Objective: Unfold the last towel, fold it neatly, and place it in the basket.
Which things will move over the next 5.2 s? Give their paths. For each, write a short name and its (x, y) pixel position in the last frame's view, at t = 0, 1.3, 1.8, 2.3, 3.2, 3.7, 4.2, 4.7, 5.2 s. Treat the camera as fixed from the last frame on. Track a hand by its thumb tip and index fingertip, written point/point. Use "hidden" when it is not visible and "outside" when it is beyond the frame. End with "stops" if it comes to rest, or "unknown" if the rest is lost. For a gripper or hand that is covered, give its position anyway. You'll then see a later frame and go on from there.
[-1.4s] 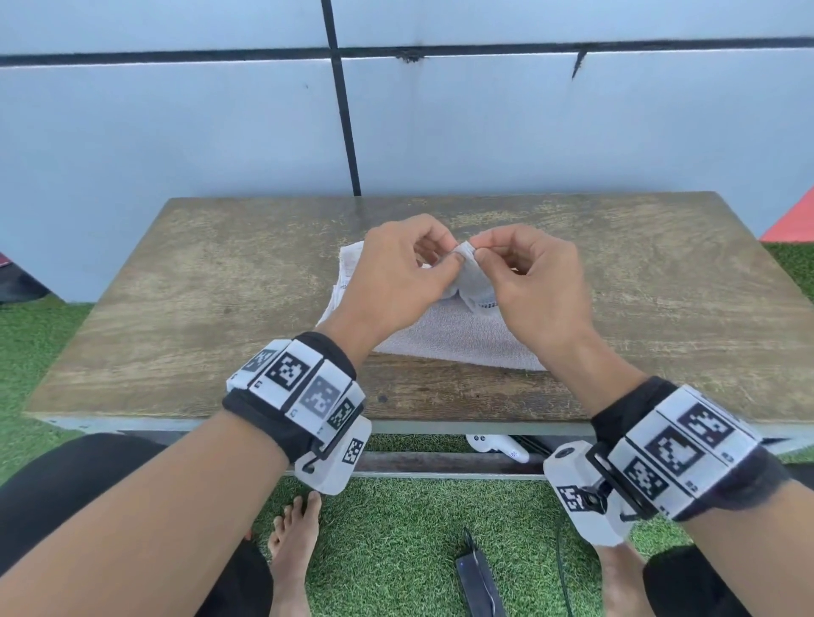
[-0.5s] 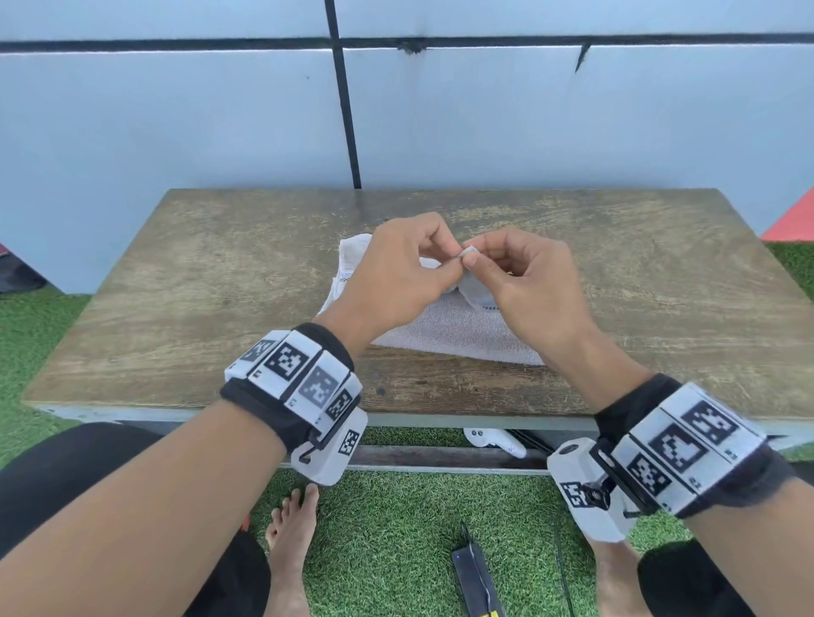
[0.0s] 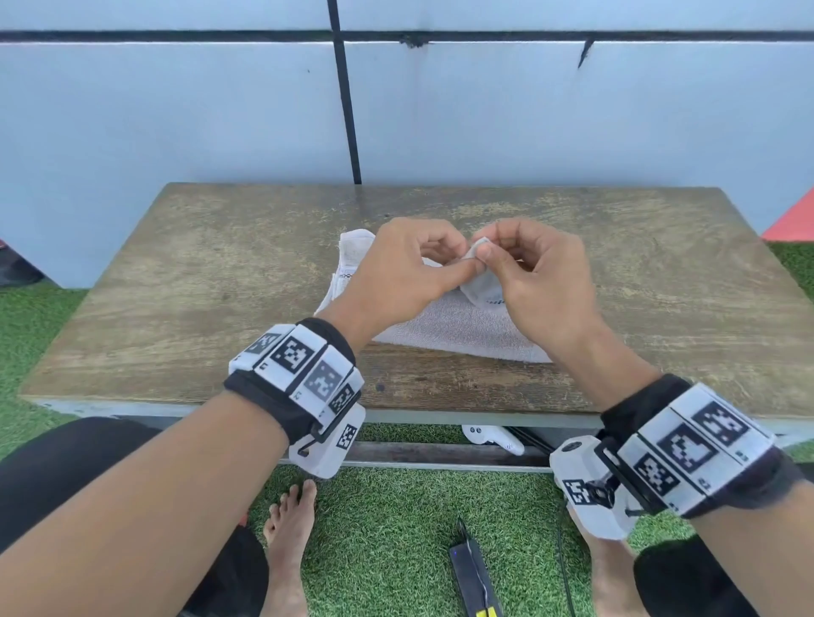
white towel with checkered stripe: (448, 315) (505, 285) (503, 263) (491, 220) (446, 334) (445, 323) (447, 328) (439, 297) (439, 304)
left hand: (477, 263)/(464, 268) (342, 173)/(351, 193) (346, 142)/(329, 169) (338, 82)/(320, 98) (316, 388)/(310, 382) (322, 355)/(311, 348) (330, 358)/(334, 359) (336, 258)/(332, 266) (343, 266)/(334, 268)
right hand: (482, 248)/(476, 244) (706, 132)/(690, 138) (738, 98)/(715, 106) (709, 44)/(697, 53) (587, 331)/(585, 347) (579, 306)/(573, 321) (570, 333)/(562, 342) (533, 243)/(534, 249) (523, 264)/(533, 262)

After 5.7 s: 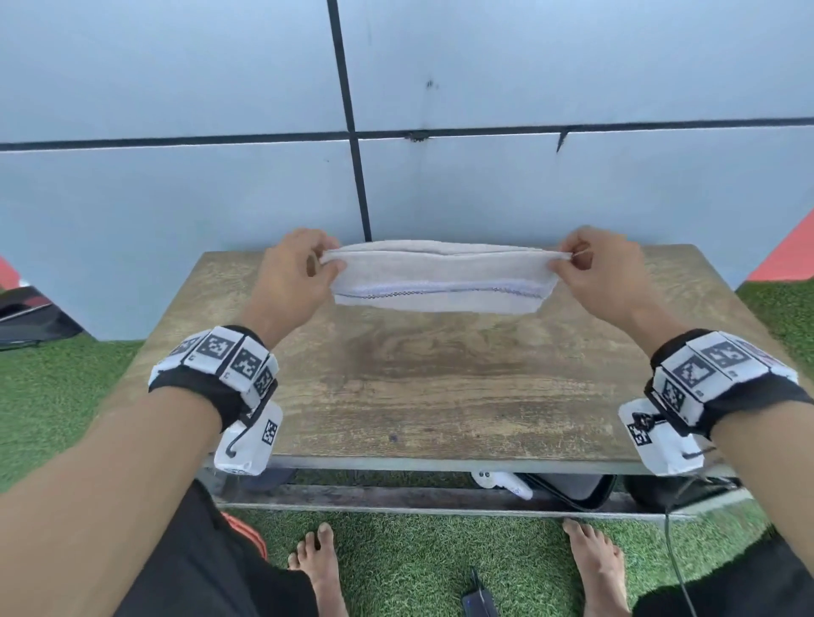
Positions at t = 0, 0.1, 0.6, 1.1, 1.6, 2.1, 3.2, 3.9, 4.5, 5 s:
white towel with checkered stripe: (443, 276) (445, 278) (444, 369) (444, 372) (442, 373) (438, 368) (436, 369) (455, 396) (471, 387) (478, 384)
left hand: (340, 261)/(339, 245) (337, 285)/(337, 276) (358, 383)/(332, 404) (335, 374)/(328, 388) (343, 401)/(330, 408) (434, 355)/(432, 326) (379, 357)/(364, 328) (404, 412)/(380, 424) (412, 396)/(429, 388) (429, 409)/(426, 413)
right hand: (555, 263)/(561, 260) (562, 284)/(567, 276) (545, 379)/(576, 402) (563, 371)/(581, 386) (556, 384)/(573, 403) (438, 360)/(436, 327) (486, 350)/(505, 320) (502, 413)/(489, 370) (464, 468)/(447, 415) (491, 414)/(482, 419)

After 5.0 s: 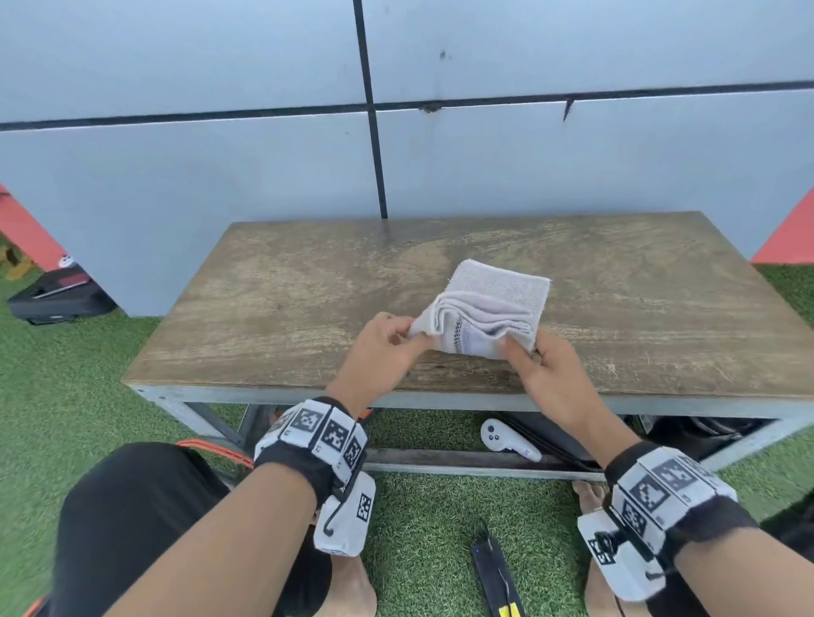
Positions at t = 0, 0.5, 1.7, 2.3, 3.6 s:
white towel with checkered stripe: (486, 312) (473, 340) (475, 333) (459, 348) (62, 484)
left hand: (440, 334)/(438, 340) (431, 307)/(421, 340) (439, 298)/(413, 301) (433, 337)/(396, 364) outside
right hand: (498, 337)/(489, 346) (504, 322)/(515, 350) (500, 304)/(512, 284) (482, 323)/(504, 314) (98, 456)/(109, 405)

